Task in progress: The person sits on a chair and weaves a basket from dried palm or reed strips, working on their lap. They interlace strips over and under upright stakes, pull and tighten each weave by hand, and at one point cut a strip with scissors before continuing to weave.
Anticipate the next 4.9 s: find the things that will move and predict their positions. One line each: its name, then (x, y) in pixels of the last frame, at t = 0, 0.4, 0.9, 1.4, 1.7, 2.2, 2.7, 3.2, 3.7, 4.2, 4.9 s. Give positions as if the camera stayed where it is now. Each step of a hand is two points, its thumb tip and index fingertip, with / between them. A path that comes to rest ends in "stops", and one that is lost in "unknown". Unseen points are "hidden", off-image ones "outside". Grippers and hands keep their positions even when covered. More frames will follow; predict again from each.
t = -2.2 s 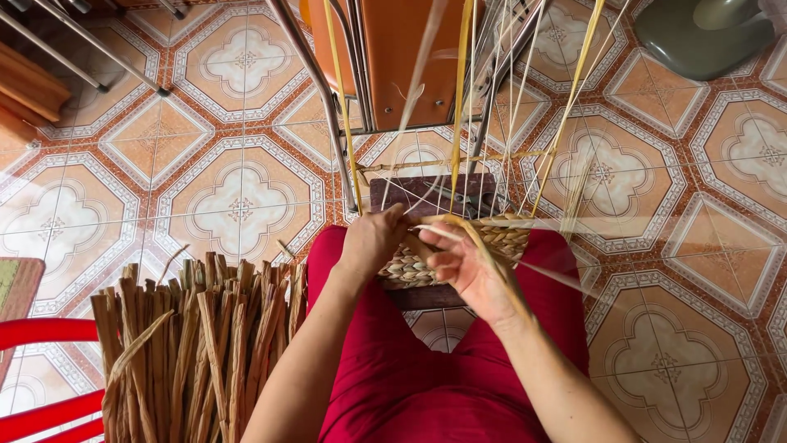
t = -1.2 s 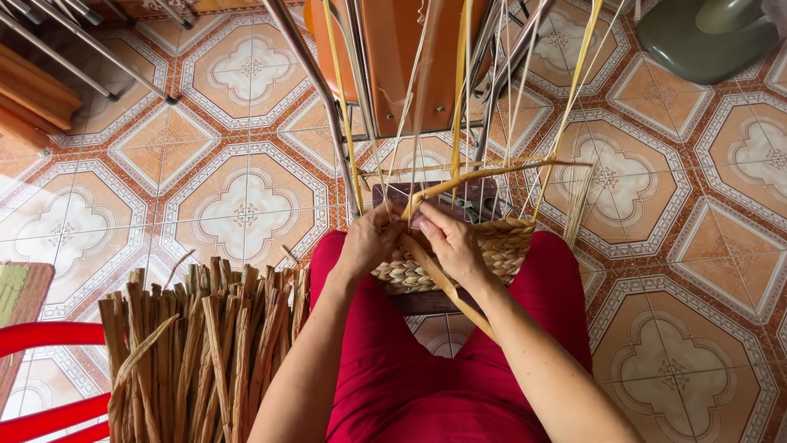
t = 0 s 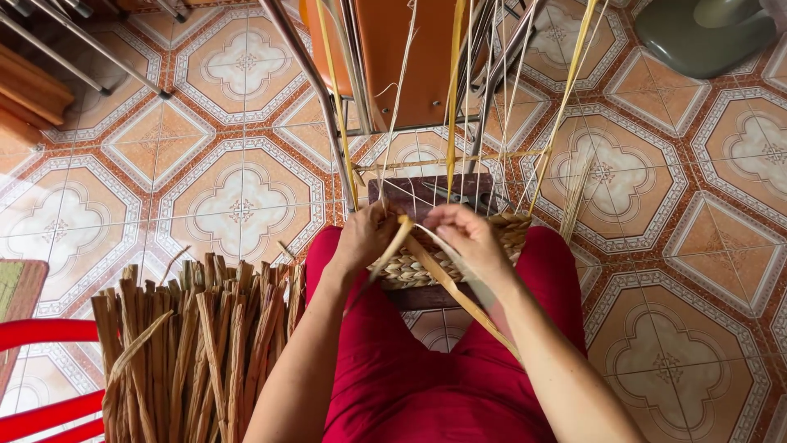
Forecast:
thin dried reed strip: (375, 271) (365, 268) (466, 207) (481, 228) (488, 241) (530, 252) (548, 246) (483, 306) (478, 300) (460, 280) (437, 254)
wide dried reed strip: (457, 295) (442, 320) (441, 296) (475, 324) (426, 271) (518, 220) (517, 280) (452, 232) (534, 276) (534, 264) (535, 245)
left hand: (395, 219)/(398, 217) (396, 215)/(396, 215) (406, 225)/(406, 223) (395, 235)/(392, 215) (392, 209)/(392, 211) (403, 221)/(397, 219) (417, 217)/(413, 218) (419, 219)/(420, 217) (416, 230)/(410, 206) (424, 214)/(418, 225) (417, 206)/(413, 207)
right hand: (438, 232)/(428, 219) (406, 244)/(398, 238) (478, 207)/(470, 207) (537, 229)/(522, 228) (455, 290)/(442, 293) (434, 230)/(428, 213) (453, 231)/(434, 223) (457, 241)/(466, 226) (449, 246)/(457, 239) (435, 227)/(435, 232) (446, 259)/(454, 257)

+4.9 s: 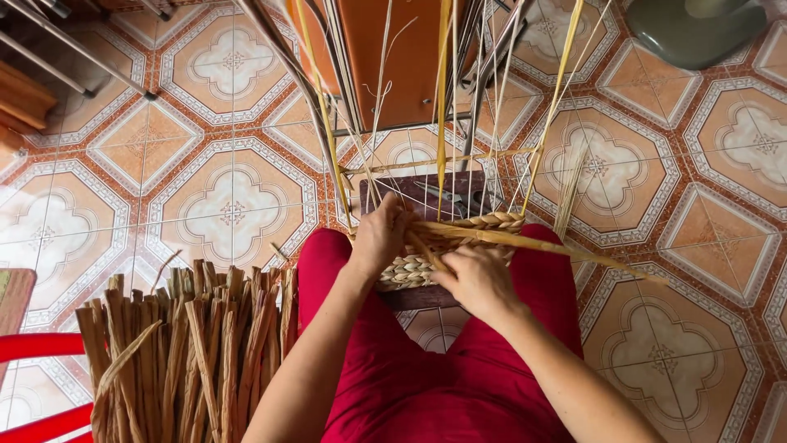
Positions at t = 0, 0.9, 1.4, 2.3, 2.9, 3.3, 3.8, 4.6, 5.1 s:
thin dried reed strip: (430, 256) (479, 197) (451, 224) (543, 253) (532, 259) (539, 262) (471, 249) (487, 233) (523, 198)
wide dried reed strip: (529, 244) (554, 314) (476, 264) (584, 202) (346, 182) (388, 171) (491, 229) (594, 241) (554, 244)
left hand: (409, 209)/(405, 210) (424, 213)/(422, 214) (423, 216)/(424, 215) (436, 228)/(427, 227) (433, 206)/(431, 209) (427, 206)/(427, 204) (431, 211)/(434, 210) (440, 236)/(455, 210) (448, 220)/(445, 216)
right hand: (440, 260)/(448, 258) (435, 228)/(428, 223) (467, 226)/(480, 227) (459, 222)/(458, 218) (456, 202)/(451, 184) (470, 196)/(465, 190) (505, 223)/(497, 224) (499, 245)/(498, 234) (467, 241)/(465, 228)

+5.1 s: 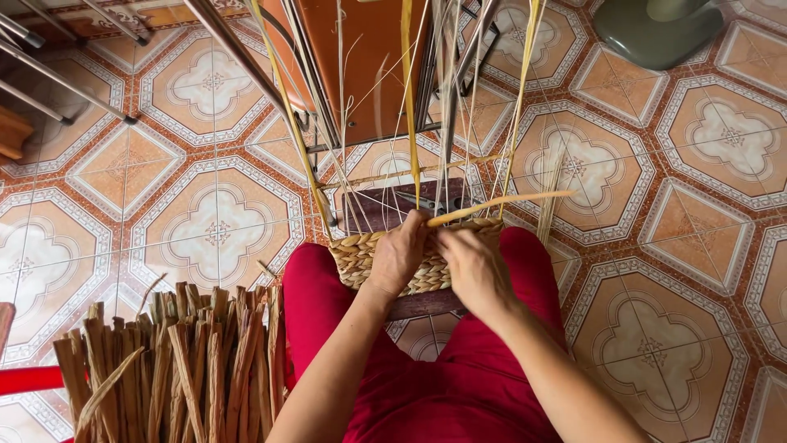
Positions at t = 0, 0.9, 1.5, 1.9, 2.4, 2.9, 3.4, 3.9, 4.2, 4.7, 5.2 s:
thin dried reed strip: (498, 202) (456, 224) (458, 221) (472, 252) (492, 289) (496, 277) (481, 228) (457, 182) (505, 205) (484, 222) (486, 223)
wide dried reed strip: (530, 245) (469, 252) (597, 242) (541, 214) (488, 219) (476, 224) (574, 232) (546, 271) (493, 261) (504, 258) (578, 244)
left hand: (427, 226)/(424, 223) (436, 220)/(441, 210) (447, 228)/(439, 227) (439, 221)/(435, 214) (445, 219)/(441, 215) (441, 234)/(436, 229) (461, 229)/(462, 226) (449, 217)/(447, 217) (452, 212)/(450, 218) (448, 230)/(445, 218) (476, 237)/(472, 224)
right hand: (446, 246)/(443, 233) (472, 227)/(483, 220) (469, 228)/(471, 224) (455, 208)/(452, 201) (483, 225)/(484, 205) (492, 224)/(508, 222) (485, 229)/(486, 226) (465, 219)/(462, 215) (486, 220)/(495, 207) (498, 227)/(518, 226) (499, 243)/(502, 237)

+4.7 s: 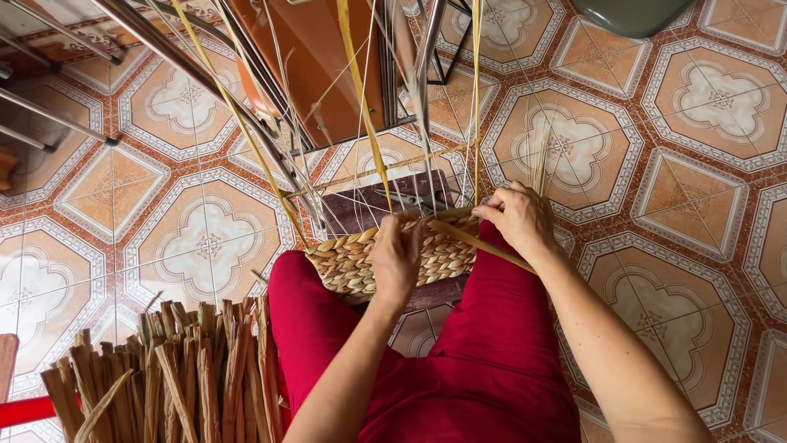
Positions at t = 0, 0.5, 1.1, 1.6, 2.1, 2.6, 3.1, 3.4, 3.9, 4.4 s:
thin dried reed strip: (461, 212) (461, 213) (478, 270) (475, 270) (492, 273) (490, 286) (463, 238) (498, 194) (472, 184) (488, 203)
wide dried reed strip: (482, 246) (554, 225) (492, 160) (468, 213) (472, 213) (456, 212) (459, 213) (469, 224) (486, 244) (504, 264)
left hand: (424, 224)/(419, 212) (453, 228)/(448, 216) (433, 201)/(436, 204) (447, 207)/(449, 213) (449, 213)/(435, 187) (449, 211)/(446, 215) (439, 199)/(440, 201) (458, 212)/(458, 211) (449, 199)/(450, 200) (461, 202)/(462, 200)
right hand: (476, 215)/(495, 212) (476, 232)/(479, 225) (452, 215)/(448, 208) (478, 219)/(482, 204) (485, 221)/(488, 208) (464, 210)/(464, 211) (480, 243)/(475, 225) (481, 210)/(472, 203) (468, 213)/(463, 208) (487, 207)/(497, 203)

